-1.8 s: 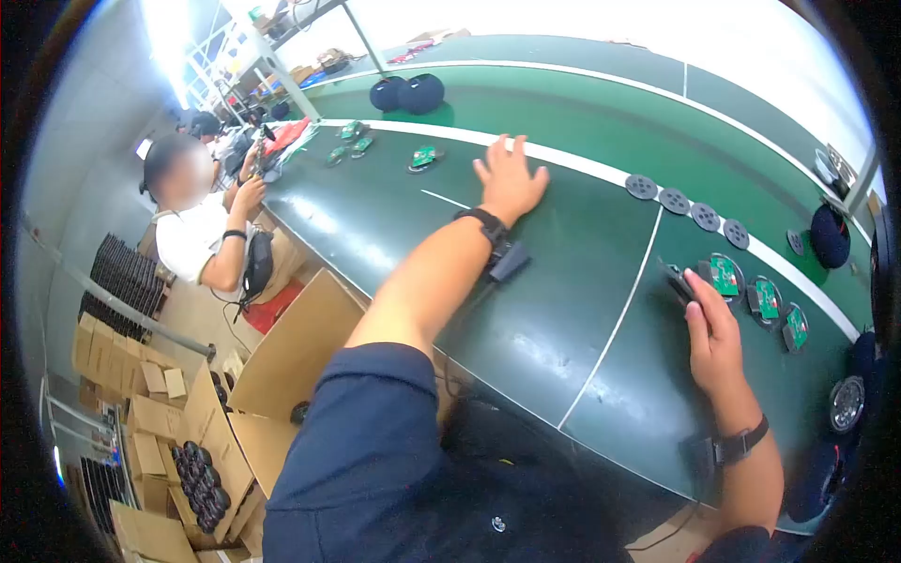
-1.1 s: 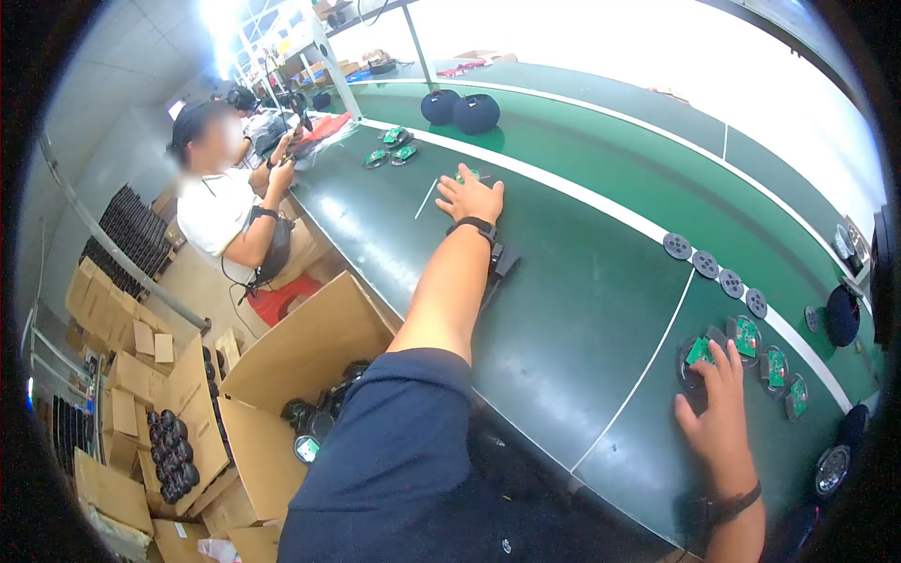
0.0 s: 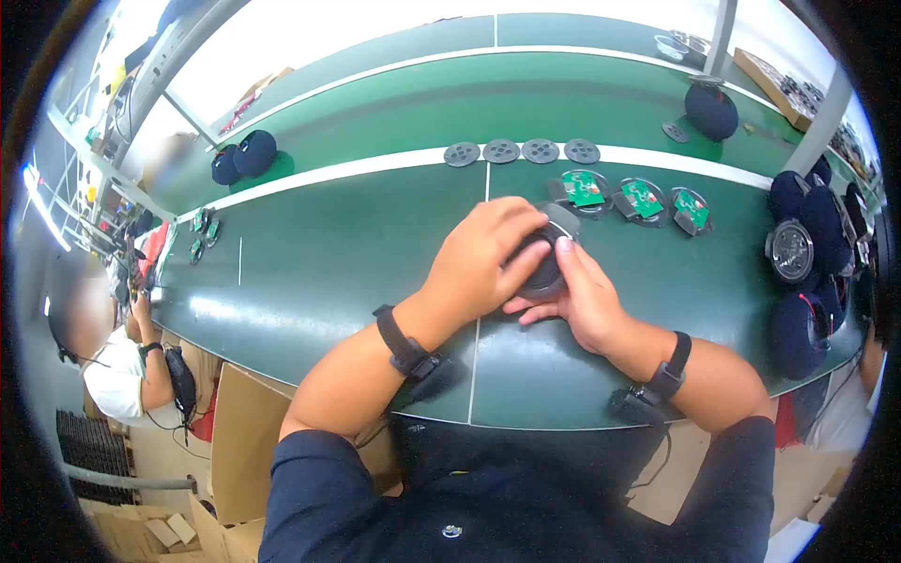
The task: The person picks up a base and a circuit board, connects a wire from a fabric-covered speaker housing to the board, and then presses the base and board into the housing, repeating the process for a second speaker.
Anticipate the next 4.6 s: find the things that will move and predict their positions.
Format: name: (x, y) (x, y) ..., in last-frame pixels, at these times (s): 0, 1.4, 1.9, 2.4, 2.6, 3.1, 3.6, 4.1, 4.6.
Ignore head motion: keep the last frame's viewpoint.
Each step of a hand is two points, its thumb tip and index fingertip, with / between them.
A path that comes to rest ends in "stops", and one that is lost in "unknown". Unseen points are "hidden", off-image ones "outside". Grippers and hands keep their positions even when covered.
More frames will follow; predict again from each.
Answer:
round grey base with green circuit board: (539, 256) (531, 249) (527, 256) (525, 262) (524, 261) (524, 261) (518, 261) stops
small grey perforated disc: hidden (444, 139) (389, 189) (394, 193) (397, 192) (392, 190) (420, 159) stops
left hand: (537, 249)/(539, 220) (433, 178)/(430, 166) (402, 183)/(395, 181) (389, 200)/(382, 195) (385, 195)/(380, 192) (400, 201)/(368, 176) (430, 171)/(400, 141) (429, 170)/(404, 148) (424, 131)/(440, 118)

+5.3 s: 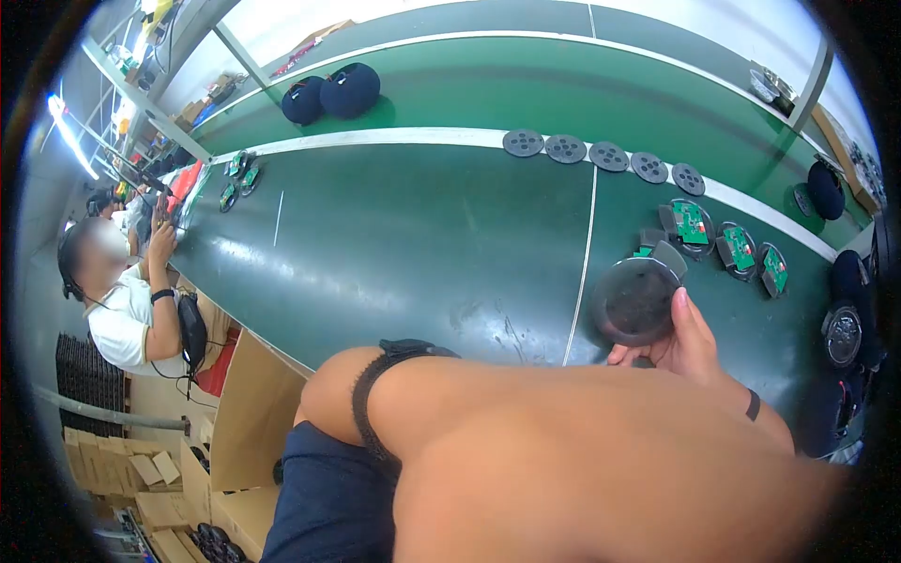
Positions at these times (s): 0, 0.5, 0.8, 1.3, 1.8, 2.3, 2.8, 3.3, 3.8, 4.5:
round grey base with green circuit board: (638, 300) (637, 299) (636, 300) (632, 301) (633, 303) (640, 310) (647, 316) (645, 307) (636, 309) (641, 317)
left hand: (602, 452)/(660, 456) (608, 508)/(632, 506) (621, 534)/(628, 526) (633, 562)/(623, 545) outside (717, 441)/(635, 421) (392, 149)/(396, 189) (411, 152)/(409, 199) (433, 166)/(455, 186) (439, 172)/(457, 182)
right hand: (686, 284)/(628, 289) (684, 284)/(627, 289) (686, 283)/(628, 289) (686, 282)/(627, 290) (687, 282)/(626, 290) (666, 283)/(622, 277) (676, 282)/(628, 282) (676, 285)/(625, 285) (675, 288)/(623, 292) (669, 291)/(619, 298)

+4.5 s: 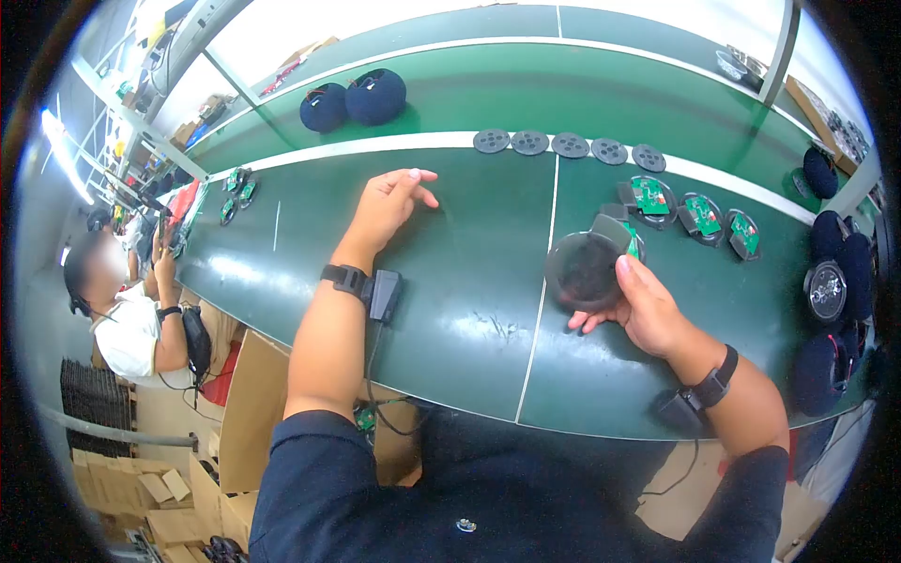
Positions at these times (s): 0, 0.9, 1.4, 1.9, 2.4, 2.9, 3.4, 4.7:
round grey base with green circuit board: (587, 270) (584, 279) (592, 274) (607, 324) (678, 293) (685, 271) stops
left hand: (414, 172)/(432, 179) (424, 181)/(420, 194) (418, 178)/(431, 168) (422, 180)/(438, 176) (425, 182)/(438, 181) (424, 182)/(437, 181) (420, 188)/(411, 214) (404, 167)/(429, 172)
right hand: (623, 252)/(580, 266) (593, 295)/(571, 277) (596, 288)/(576, 270) (612, 359)/(595, 309) (671, 327)/(682, 274) (677, 299)/(697, 256) (527, 371)/(518, 360) (520, 365)/(511, 362)

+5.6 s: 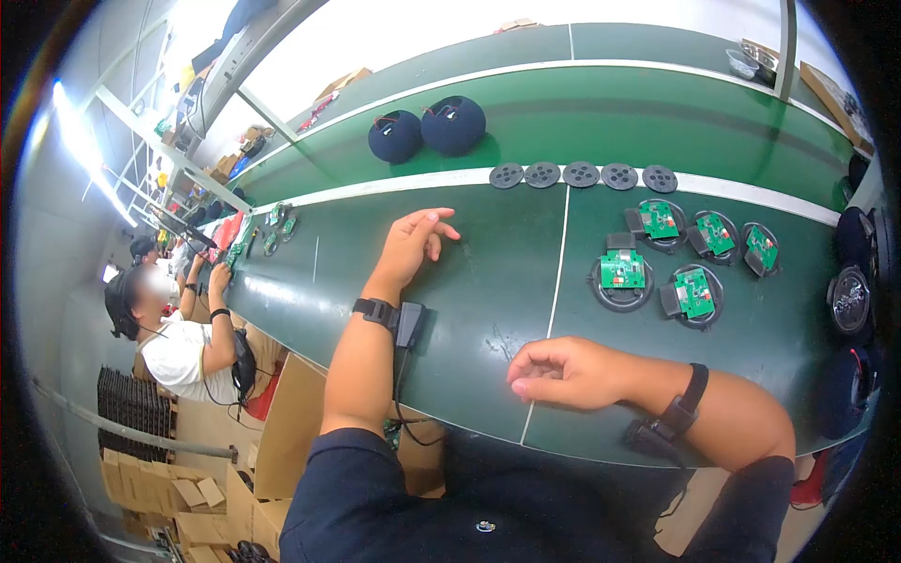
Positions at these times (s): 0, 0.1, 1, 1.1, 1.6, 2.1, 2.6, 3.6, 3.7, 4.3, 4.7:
navy fabric-covered speaker housing: (453, 125) (453, 125) (462, 126) (459, 127) (454, 141) (498, 296) (525, 284) (508, 295) (506, 293) (507, 292) (502, 302)
left hand: (434, 214)/(451, 213) (434, 215)/(450, 212) (471, 150)/(450, 111) (468, 154)/(452, 108) (446, 181)/(438, 140) (418, 343)/(436, 312) (460, 337)/(448, 267) (440, 315)/(440, 276) (436, 310)/(436, 274) (464, 313)/(465, 300) (469, 326)/(457, 321)
right hand: (518, 389)/(513, 388) (518, 389)/(513, 388) (523, 362)/(519, 388) (523, 361)/(516, 386) (529, 339)/(503, 372) (538, 330)/(509, 371) (543, 325)/(544, 279) (542, 331)/(541, 311) (542, 331)/(540, 315) (557, 314)/(548, 297) (557, 317)/(550, 286)

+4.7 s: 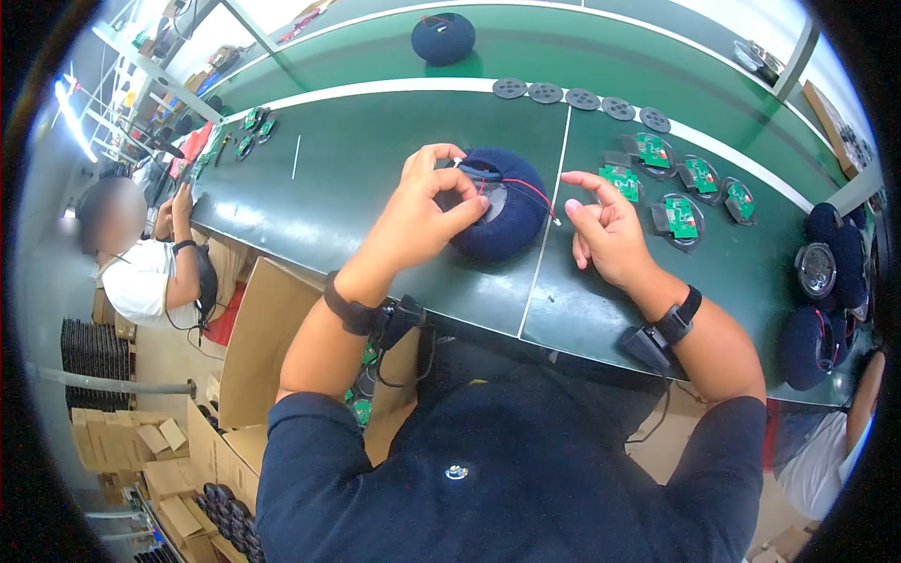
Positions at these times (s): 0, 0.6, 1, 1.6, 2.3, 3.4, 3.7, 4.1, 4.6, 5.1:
round grey base with green circuit board: (619, 186) (619, 186) (619, 186) (619, 186) (619, 186) (619, 186) (620, 187) (635, 175) (546, 188) (487, 126)
navy fabric-covered speaker housing: (496, 204) (493, 198) (487, 202) (518, 227) (551, 224) (545, 216) stops
navy fabric-covered speaker housing: (443, 38) (443, 38) (443, 38) (443, 38) (443, 38) (415, 119) (410, 124) stops
left hand: (482, 207)/(469, 202) (473, 185)/(465, 184) (447, 180)/(447, 181) (472, 194)/(470, 190) (477, 126)/(473, 110) (396, 156)/(394, 107) (438, 189)/(430, 140) (445, 153)/(458, 141) (494, 178)/(500, 132) (464, 118)/(446, 90)
right hand: (569, 207)/(560, 181) (550, 229)/(538, 197) (551, 231)/(539, 201) (549, 242)/(550, 176) (538, 268)/(533, 216) (609, 181)/(624, 158) (613, 215)/(633, 182) (628, 207)/(648, 176) (581, 238)/(543, 156) (536, 191)/(537, 175)

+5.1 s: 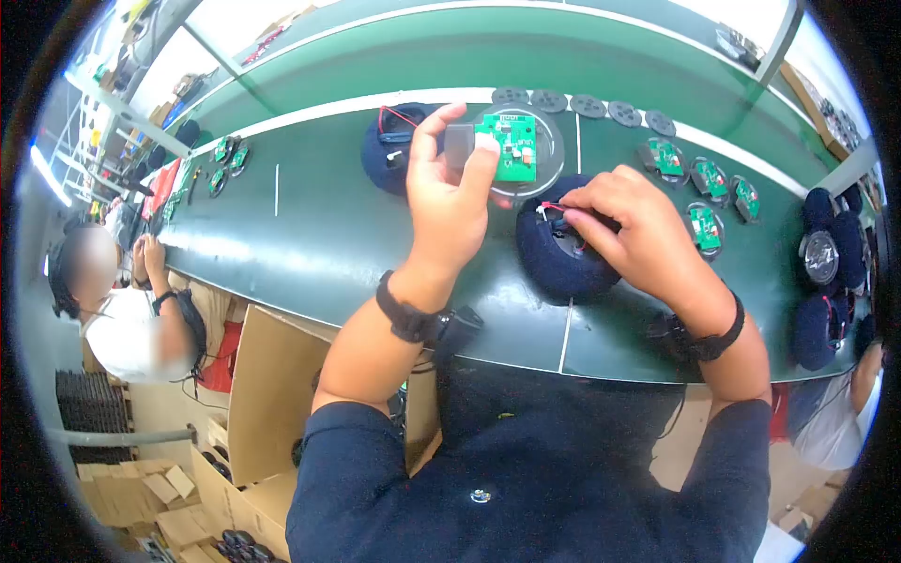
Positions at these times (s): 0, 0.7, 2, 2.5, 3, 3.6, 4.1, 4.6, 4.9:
round grey base with green circuit board: (512, 149) (533, 190) (544, 201) (545, 201) (526, 201) (532, 197) stops
left hand: (494, 144)/(464, 108) (521, 199)/(481, 150) (538, 227)/(498, 170) (543, 215)/(502, 156) (516, 208)/(475, 158) (515, 209)/(484, 160) (524, 215)/(491, 163) stops

